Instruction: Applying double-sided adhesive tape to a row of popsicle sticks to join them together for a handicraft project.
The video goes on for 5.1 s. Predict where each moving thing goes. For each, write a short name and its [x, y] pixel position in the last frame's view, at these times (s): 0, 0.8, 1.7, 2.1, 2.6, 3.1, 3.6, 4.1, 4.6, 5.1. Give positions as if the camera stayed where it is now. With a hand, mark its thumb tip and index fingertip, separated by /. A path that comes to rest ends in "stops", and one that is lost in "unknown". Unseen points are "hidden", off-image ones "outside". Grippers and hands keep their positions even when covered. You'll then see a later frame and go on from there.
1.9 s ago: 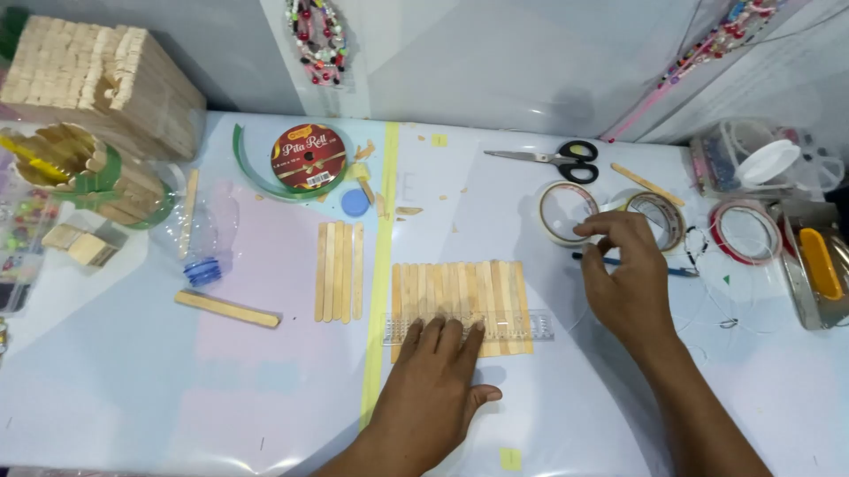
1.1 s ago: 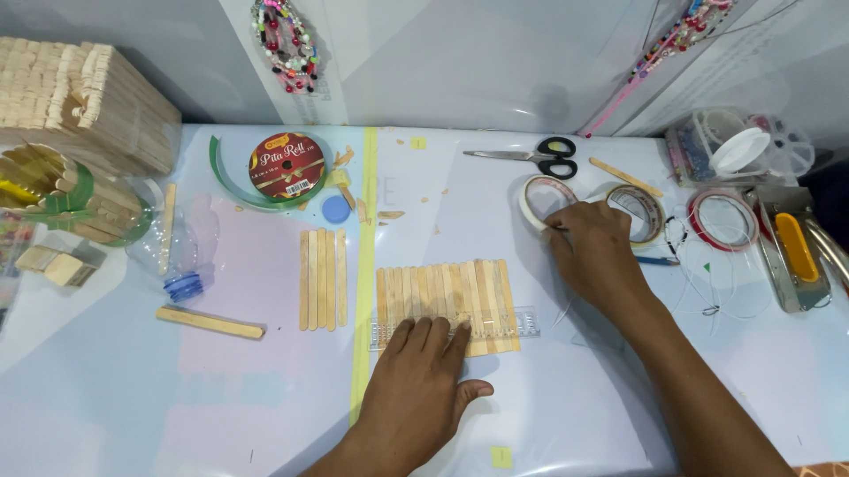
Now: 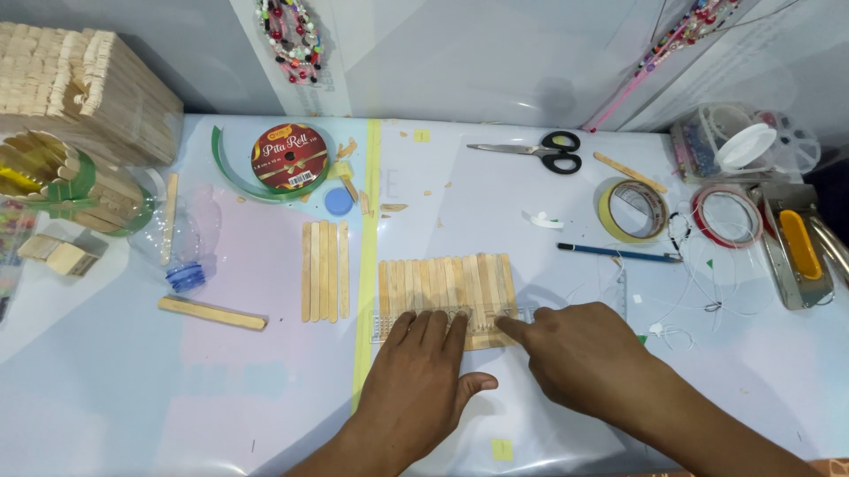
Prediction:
white double-sided tape roll: hidden hidden [634, 308] [632, 316] [505, 281] [464, 303] [453, 300] [444, 312] [448, 313] [457, 322]
clear straight ruler: [459, 325] [460, 325] [441, 326] stops
left hand: [498, 380]/[461, 314] [484, 378]/[458, 311] [336, 316]/[342, 280] [368, 335]/[368, 286] [454, 358]/[443, 281] [430, 304]/[444, 285] [443, 313]/[442, 302] [417, 307]/[426, 295] [411, 307]/[423, 295] [440, 327]/[436, 309]
right hand: [546, 349]/[503, 322] [543, 349]/[503, 331] [611, 317]/[582, 268] [608, 320]/[582, 277] [545, 318]/[525, 247] [503, 336]/[477, 275] [504, 304]/[485, 264] [485, 333]/[478, 279] [460, 332]/[465, 302] [460, 337]/[456, 306]

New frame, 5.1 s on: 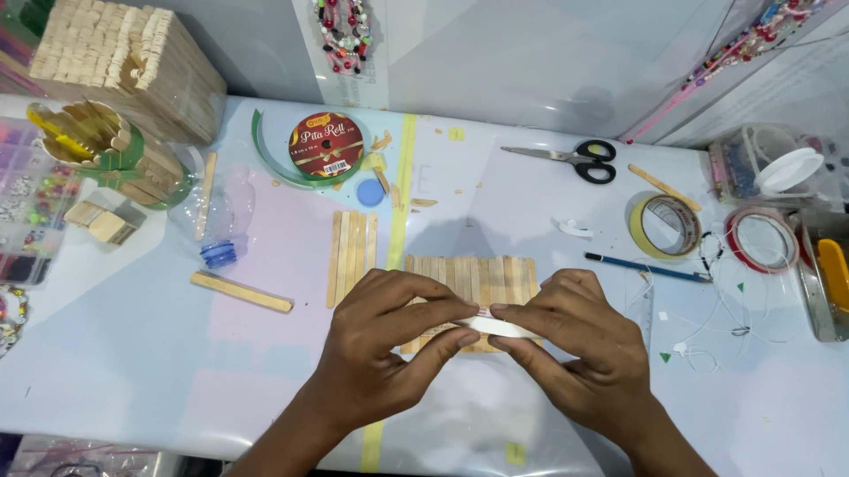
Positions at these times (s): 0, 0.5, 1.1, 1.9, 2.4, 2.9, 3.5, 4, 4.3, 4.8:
white double-sided tape roll: [496, 323] [499, 323] [513, 320] [452, 284] [526, 273] [612, 307] [586, 315] stops
left hand: [476, 327]/[474, 309] [459, 312]/[467, 297] [464, 280]/[468, 281] [424, 230]/[425, 231] [418, 258]/[420, 268] [406, 293]/[408, 304] [413, 308]/[415, 317] [404, 311]/[406, 320] [397, 308]/[402, 316] [397, 310]/[402, 320]
right hand: [492, 339]/[493, 308] [496, 316]/[496, 283] [494, 273]/[474, 251] [449, 339]/[446, 290] [545, 283]/[520, 272] [577, 305]/[565, 304] [564, 323]/[564, 321] [564, 322]/[560, 320] [569, 316]/[567, 314] [562, 318]/[557, 315]

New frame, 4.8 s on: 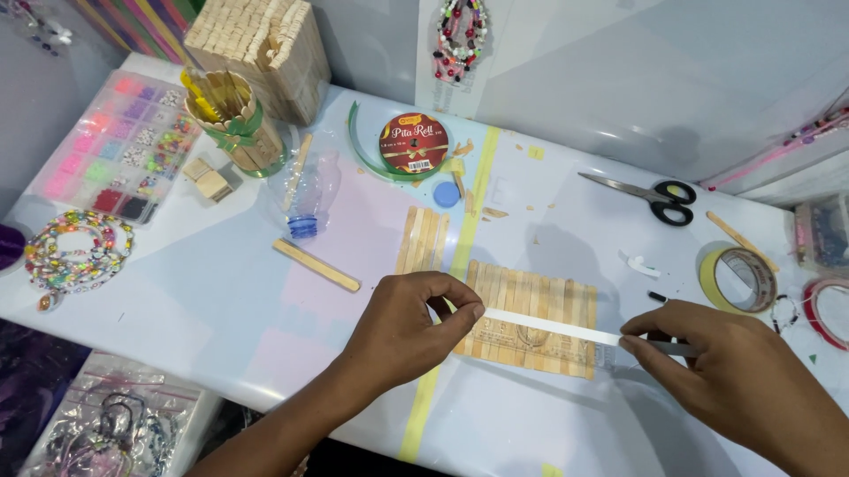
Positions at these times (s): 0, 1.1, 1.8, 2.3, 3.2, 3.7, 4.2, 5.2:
white double-sided tape roll: [667, 347] outside outside outside stops
left hand: [475, 308]/[476, 319] [501, 415]/[501, 418] [436, 340]/[442, 322] [444, 337]/[466, 284] [447, 337]/[474, 280] [449, 335]/[477, 284] [449, 337]/[480, 284] [449, 345]/[476, 295]
right hand: [633, 349]/[625, 345] outside outside [714, 465]/[710, 423] [615, 375]/[610, 336] [613, 374]/[610, 337] [614, 375]/[615, 338] [611, 381]/[609, 345]

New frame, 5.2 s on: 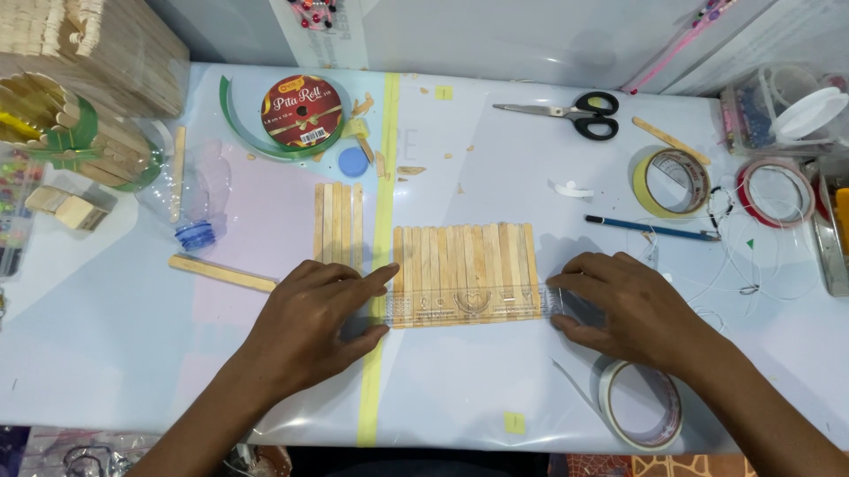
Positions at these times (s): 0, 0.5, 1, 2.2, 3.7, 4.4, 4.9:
left hand: [381, 327]/[393, 270] [389, 331]/[397, 287] [408, 323]/[428, 287] [381, 328]/[401, 281] [433, 323]/[449, 321] stops
right hand: [557, 321]/[549, 285] [558, 320]/[550, 278] [548, 317]/[535, 271] [561, 322]/[551, 283] [520, 324]/[502, 318] [471, 322]/[475, 317] [502, 301]/[508, 294]

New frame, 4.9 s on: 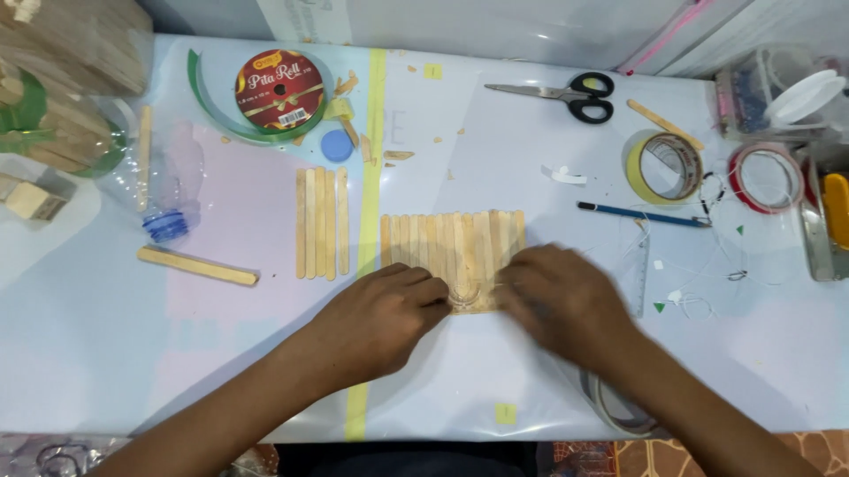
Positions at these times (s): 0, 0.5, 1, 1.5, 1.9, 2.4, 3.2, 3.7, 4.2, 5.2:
clear straight ruler: [467, 293] [476, 291] [476, 294] [474, 296] [476, 295] [479, 295] stops
clear triangular set square: [633, 276] [633, 276] [620, 279] [615, 276] [642, 280] [807, 253] [727, 283] [551, 322] [518, 314] [506, 326]
left hand: [428, 312]/[440, 312] [412, 290]/[419, 317] [408, 278]/[423, 297] [408, 274]/[422, 296] [410, 275]/[419, 297] [412, 272]/[420, 300] [419, 275]/[423, 303] [425, 286]/[449, 291] [426, 283]/[453, 289] [424, 279]/[449, 287]
right hand: [497, 291]/[503, 285] [625, 313]/[631, 269] [604, 297]/[661, 250] [588, 294]/[654, 241] [647, 275]/[663, 250] [757, 302]/[766, 292] [704, 291]/[710, 285] [528, 321]/[526, 322] [512, 314]/[510, 312] [495, 320]/[494, 316]

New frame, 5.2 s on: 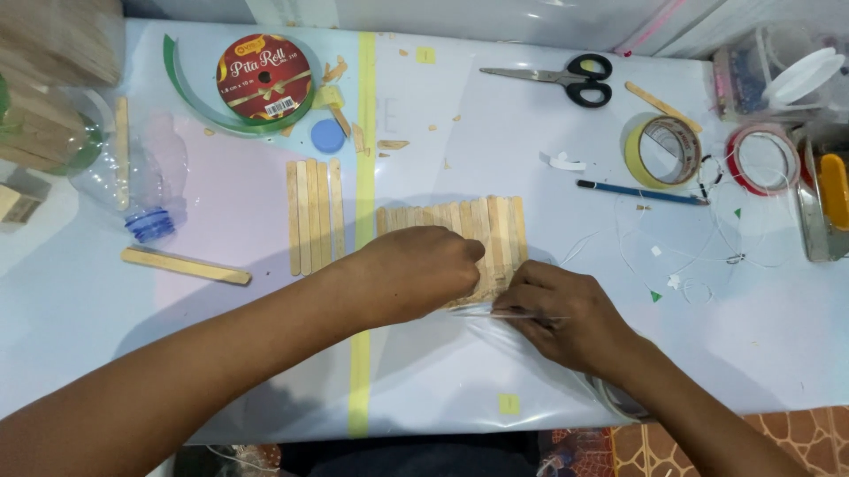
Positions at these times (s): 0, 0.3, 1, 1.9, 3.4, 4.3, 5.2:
clear triangular set square: [508, 315] [490, 312] [629, 286] [612, 268] stops
left hand: [423, 269]/[448, 277] [426, 267]/[452, 277] [418, 263]/[421, 288] [411, 273]/[420, 296] [441, 303]/[462, 285] [445, 294]/[466, 288] [430, 271]/[446, 293]
right hand: [496, 309]/[495, 306] [488, 309]/[485, 305] [604, 305]/[601, 295] [563, 293]/[554, 249] [550, 291]/[545, 260] [550, 292]/[546, 261] [645, 376]/[656, 328]

